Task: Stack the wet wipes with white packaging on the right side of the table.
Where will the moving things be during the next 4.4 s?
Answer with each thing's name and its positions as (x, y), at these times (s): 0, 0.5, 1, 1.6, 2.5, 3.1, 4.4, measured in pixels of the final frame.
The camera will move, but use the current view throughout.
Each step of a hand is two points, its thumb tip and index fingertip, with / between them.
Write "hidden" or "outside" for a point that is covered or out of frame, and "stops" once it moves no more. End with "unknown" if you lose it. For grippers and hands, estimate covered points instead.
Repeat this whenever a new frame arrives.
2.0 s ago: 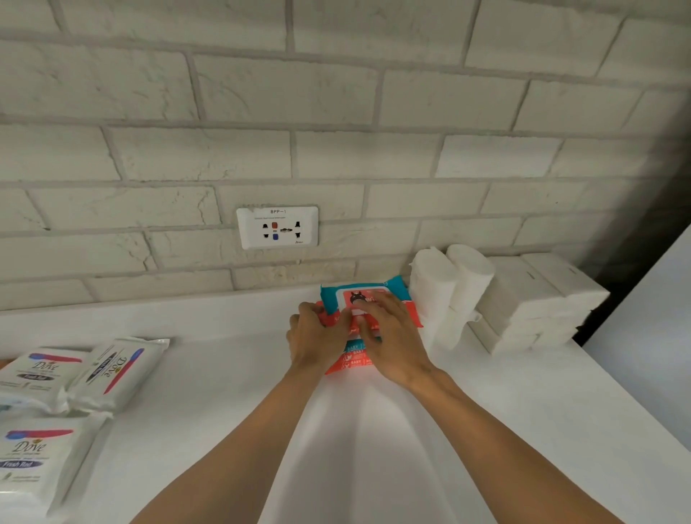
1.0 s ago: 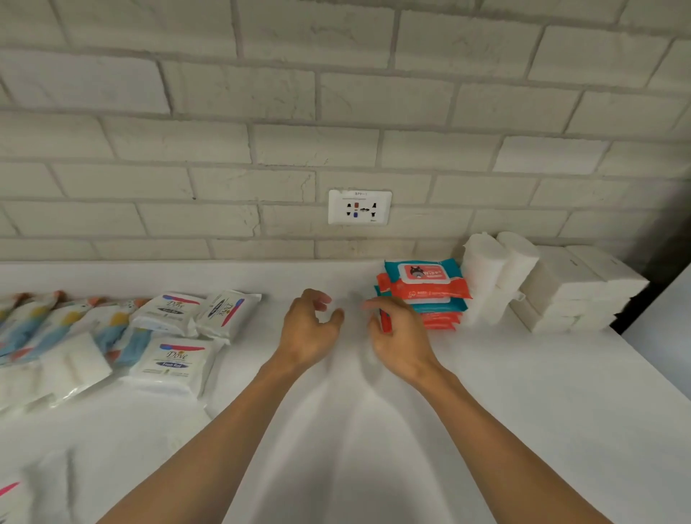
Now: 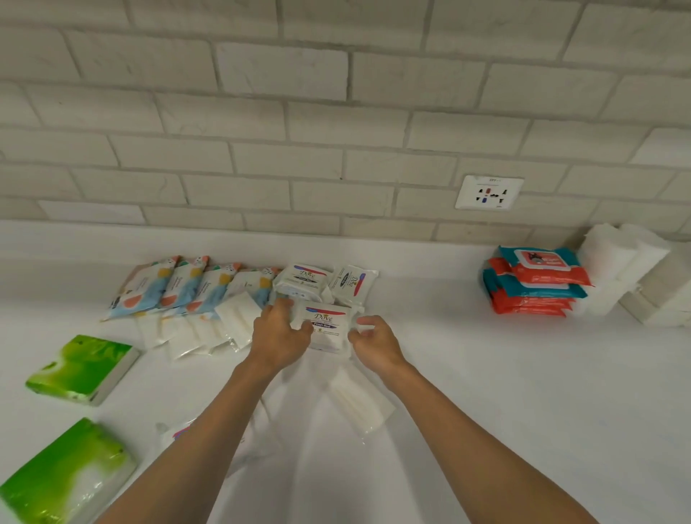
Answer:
white Dove wipes pack: (325, 326) (319, 332) (321, 336) (312, 374) (356, 372) (429, 320) (451, 286)
white Dove wipes pack: (205, 443) (205, 443) (205, 443) (221, 450) (264, 421) (351, 324) (413, 285)
left hand: (311, 322)/(295, 305) (301, 326)/(293, 315) (285, 335)/(279, 321) (235, 451)/(215, 413) (265, 427)/(265, 381) (355, 328)/(349, 302) (414, 283)/(415, 273)
right hand: (350, 332)/(355, 320) (329, 320)/(331, 326) (313, 335)/(317, 327) (304, 374)/(308, 366) (355, 374)/(355, 366) (434, 322)/(438, 316) (462, 291)/(466, 284)

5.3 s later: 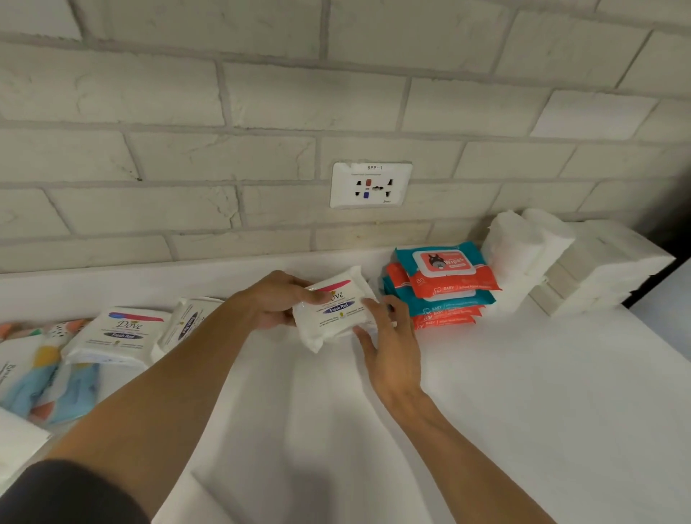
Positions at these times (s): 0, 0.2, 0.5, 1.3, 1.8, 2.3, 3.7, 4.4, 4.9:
white Dove wipes pack: (336, 308) (346, 306) (349, 299) (353, 294) (352, 300) stops
white Dove wipes pack: (187, 323) (187, 323) (187, 323) (187, 323) (187, 323) (187, 323) (185, 333) (184, 359) (197, 385)
white Dove wipes pack: (119, 335) (119, 335) (119, 335) (119, 335) (119, 335) (107, 330) (156, 333) (164, 360) (154, 368)
left hand: (331, 303)/(328, 296) (341, 297)/(331, 289) (340, 284)/(322, 273) (333, 293)/(317, 287) (212, 333)/(215, 318) (134, 354)/(142, 330) (129, 338)/(109, 327) (176, 367)/(140, 351) (155, 362)/(124, 353)
right hand: (358, 327)/(367, 297) (366, 325)/(366, 306) (365, 329)/(373, 303) (371, 323)/(380, 296) (277, 349)/(273, 340) (214, 346)/(234, 338) (208, 339)/(229, 332) (223, 360)/(243, 345) (247, 373)/(253, 361)

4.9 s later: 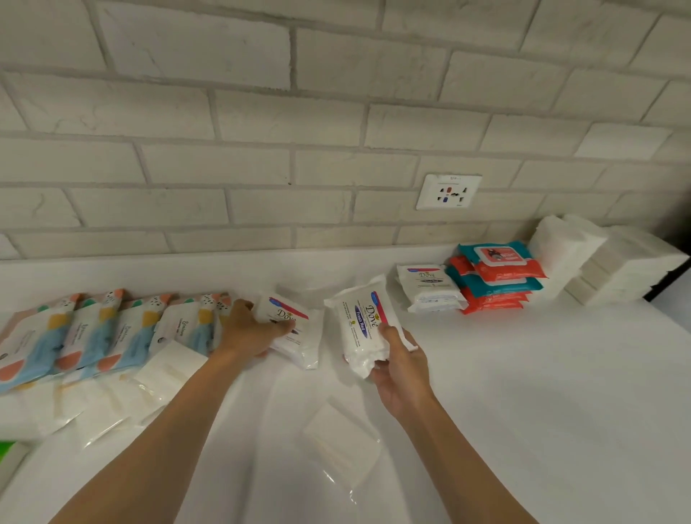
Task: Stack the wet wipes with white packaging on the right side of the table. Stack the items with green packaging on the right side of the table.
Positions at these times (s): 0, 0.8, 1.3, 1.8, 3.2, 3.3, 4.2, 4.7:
white Dove wipes pack: (366, 323) (434, 269) (441, 266) (442, 277) stops
white Dove wipes pack: (289, 327) (356, 273) (409, 257) (423, 254) (444, 255) stops
green tissue pack: (10, 459) (10, 459) (10, 459) (10, 459) (10, 459) (10, 459) (10, 459) outside
left hand: (295, 322)/(269, 315) (365, 266)/(353, 269) (417, 247)/(402, 262) (429, 250)/(425, 258) (388, 264)/(382, 265) (371, 276)/(368, 277) (49, 457)/(41, 439) outside
right hand: (375, 327)/(372, 321) (441, 263)/(446, 258) (443, 255)/(458, 246) (464, 273)/(465, 248) (442, 282)/(439, 269) (426, 292)/(420, 280) outside outside

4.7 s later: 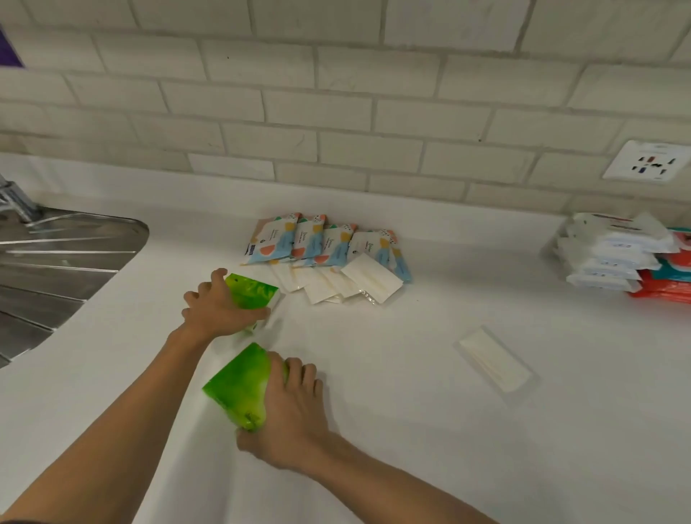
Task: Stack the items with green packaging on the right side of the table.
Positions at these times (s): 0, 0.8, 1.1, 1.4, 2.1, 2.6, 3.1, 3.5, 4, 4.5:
green tissue pack: (249, 295) (317, 259) (372, 247) (424, 243) (456, 257) (471, 255) (497, 254) (527, 254) (536, 251) (536, 250)
green tissue pack: (244, 386) (403, 311) (451, 289) (486, 278) (515, 267) (520, 262) (539, 261) (543, 275) stops
left hand: (272, 311)/(225, 274) (347, 272)/(327, 255) (412, 257)/(386, 242) (460, 216)/(446, 235) (456, 248)/(458, 250) (472, 249)/(471, 249) (494, 249)/(476, 249) (522, 248)/(500, 251) (528, 246)/(507, 253) (492, 250)/(489, 247)
right hand: (238, 436)/(269, 355) (389, 346)/(435, 291) (441, 322)/(479, 275) (477, 310)/(505, 264) (518, 289)/(521, 263) (535, 288)/(521, 275) (540, 279)/(535, 271) (552, 280)/(563, 262) (549, 274)/(550, 271) (527, 276)/(527, 271)

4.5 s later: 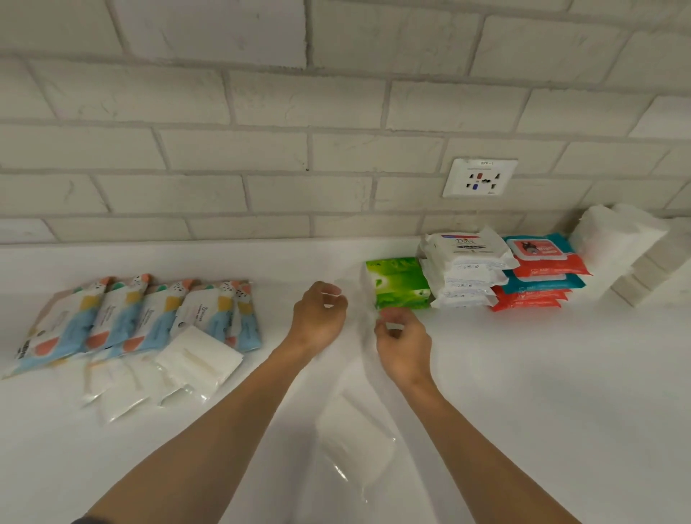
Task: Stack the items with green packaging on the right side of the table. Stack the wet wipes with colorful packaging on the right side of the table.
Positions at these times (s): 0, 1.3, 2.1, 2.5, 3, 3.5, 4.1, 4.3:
colorful patterned wipes pack: (204, 312) (198, 322) (220, 307) (199, 329) (140, 364) (102, 371) (171, 330) (216, 306)
colorful patterned wipes pack: (243, 318) (243, 318) (243, 318) (229, 314) (210, 310) (227, 316) (296, 303) (321, 299)
white tissues in clear wrapper: (199, 361) (182, 431) (176, 444) stops
left hand: (340, 297)/(339, 292) (167, 381)/(160, 383) (154, 348)/(152, 339) (124, 283)/(138, 290) (105, 352)/(111, 334) (66, 362)/(84, 338) (151, 317)/(150, 301) (205, 293)/(198, 283)
right hand: (381, 320)/(382, 312) (207, 334)/(225, 323) (214, 309)/(217, 316) (203, 325)/(212, 318) (210, 303)/(210, 321) (190, 330)/(243, 317) (283, 309)/(298, 299) (309, 303)/(318, 290)

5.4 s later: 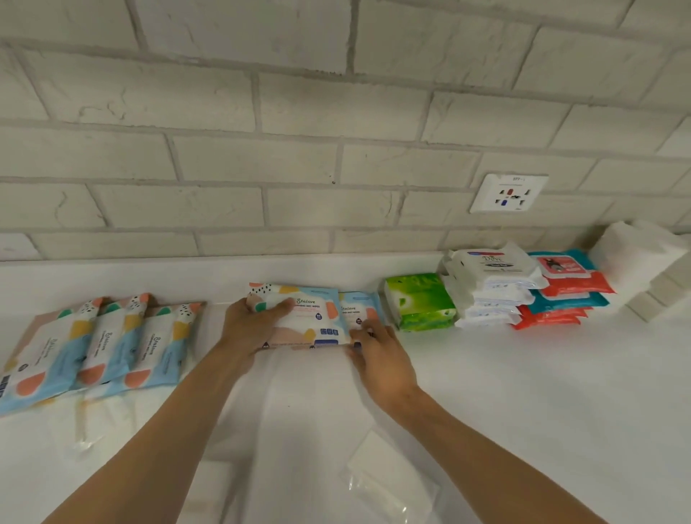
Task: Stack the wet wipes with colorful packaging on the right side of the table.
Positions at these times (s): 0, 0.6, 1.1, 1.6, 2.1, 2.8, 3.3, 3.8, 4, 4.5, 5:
colorful patterned wipes pack: (299, 316) (332, 316) (342, 312) (347, 310) (349, 313) (349, 313) (349, 313) (349, 313) (349, 313) (349, 313) hidden
colorful patterned wipes pack: (356, 313) (375, 311) (354, 336) (351, 335) (361, 336) (361, 336) (361, 336) (361, 336) (361, 336) (361, 336) hidden
colorful patterned wipes pack: (45, 354) (45, 354) (45, 354) (45, 354) (45, 354) (62, 340) (60, 354) (52, 353) (46, 353) (75, 340) (224, 341)
colorful patterned wipes pack: (113, 340) (113, 340) (113, 340) (113, 340) (113, 340) (103, 341) (115, 337) (113, 340) (128, 338) (183, 347) (317, 325)
left hand: (293, 302)/(281, 302) (329, 306)/(292, 309) (332, 315)/(314, 310) (325, 311)/(319, 323) (228, 320)/(231, 312) (78, 339)/(53, 326) (84, 343)/(43, 348) (65, 344)/(49, 351) (50, 346)/(42, 339) (66, 334)/(76, 320) (225, 335)/(223, 324)
right hand: (351, 343)/(352, 333) (374, 365)/(371, 328) (370, 366)/(369, 339) (372, 355)/(379, 336) (273, 354)/(270, 350) (108, 342)/(135, 326) (101, 334)/(133, 325) (106, 335)/(118, 343) (115, 338)/(124, 339) (189, 348)/(207, 331) (322, 319)/(326, 303)

